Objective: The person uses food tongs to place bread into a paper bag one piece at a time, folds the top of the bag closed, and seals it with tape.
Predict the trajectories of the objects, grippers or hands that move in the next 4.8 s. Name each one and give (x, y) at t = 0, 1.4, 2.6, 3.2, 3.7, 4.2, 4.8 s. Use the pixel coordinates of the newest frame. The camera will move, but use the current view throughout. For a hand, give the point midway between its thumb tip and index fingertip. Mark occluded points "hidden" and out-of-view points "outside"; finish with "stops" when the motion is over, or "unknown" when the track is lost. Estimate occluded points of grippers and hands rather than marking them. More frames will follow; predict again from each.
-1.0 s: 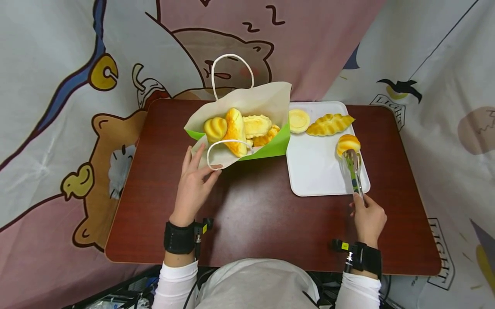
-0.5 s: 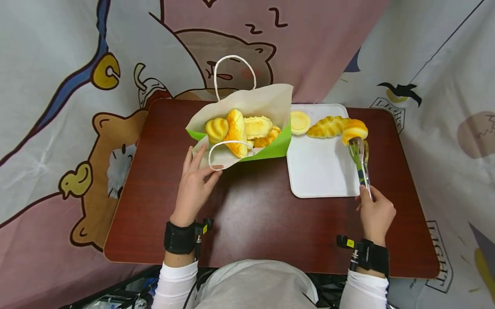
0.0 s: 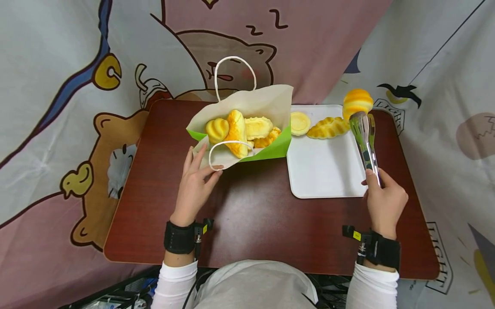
metal food tongs: (367, 148) (312, 129) (284, 139) (278, 135) (278, 133) (280, 131) (295, 123)
round striped bun: (358, 104) (275, 82) (243, 120) (243, 121) (263, 141) stops
right hand: (373, 169) (329, 154) (307, 156) (301, 148) (303, 148) (302, 148) (315, 146)

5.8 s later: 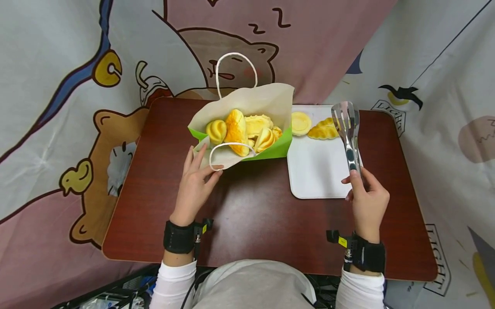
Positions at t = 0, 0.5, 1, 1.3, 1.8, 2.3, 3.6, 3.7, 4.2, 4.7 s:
metal food tongs: (350, 143) (342, 153) (321, 160) (315, 159) (310, 155) (308, 149) (314, 155) (314, 155) (320, 155) (327, 157)
pale oval tart-shaped bread: (300, 124) (300, 124) (300, 124) (300, 124) (300, 124) (300, 122) (304, 129) (304, 129) (308, 127) (315, 129)
right hand: (355, 169) (347, 176) (329, 177) (323, 175) (318, 169) (315, 161) (319, 171) (320, 171) (326, 174) (334, 178)

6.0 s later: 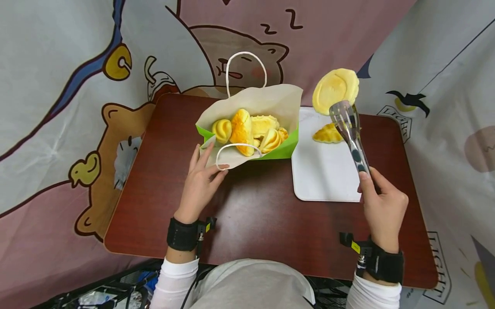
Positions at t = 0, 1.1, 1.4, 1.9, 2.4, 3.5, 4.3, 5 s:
metal food tongs: (353, 144) (301, 137) (297, 132) (292, 132) (287, 134) (362, 113) (360, 153) (356, 155)
pale oval tart-shaped bread: (335, 91) (261, 107) (261, 111) (258, 115) stops
right hand: (366, 171) (325, 154) (323, 148) (313, 145) (311, 142) (377, 137) (370, 170) (365, 167)

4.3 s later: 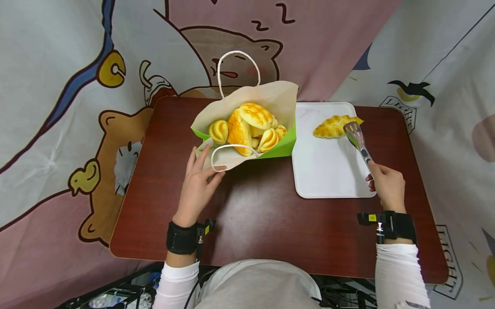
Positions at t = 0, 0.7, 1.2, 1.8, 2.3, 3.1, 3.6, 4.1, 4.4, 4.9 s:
metal food tongs: (362, 149) (358, 150) (355, 147) (355, 149) (364, 147) (377, 134) (369, 124) (304, 129) (285, 141) (277, 150)
long croissant: (336, 126) (336, 126) (336, 125) (337, 126) (345, 121) (351, 101) (328, 77) (259, 100) (242, 117) (238, 132)
right hand: (373, 165) (367, 162) (363, 159) (362, 160) (370, 161) (387, 156) (380, 151) (322, 155) (304, 166) (296, 172)

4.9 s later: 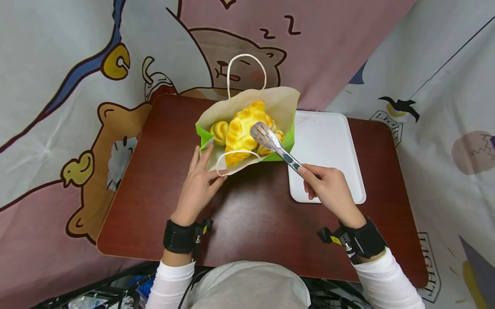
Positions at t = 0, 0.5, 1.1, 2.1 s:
metal food tongs: (281, 152) (269, 152) (292, 138) (317, 176)
green paper bag: (247, 131) (247, 132) (249, 129) (256, 118)
left hand: (224, 177) (224, 177) (223, 168) (224, 116)
right hand: (298, 174) (283, 169) (306, 161) (331, 195)

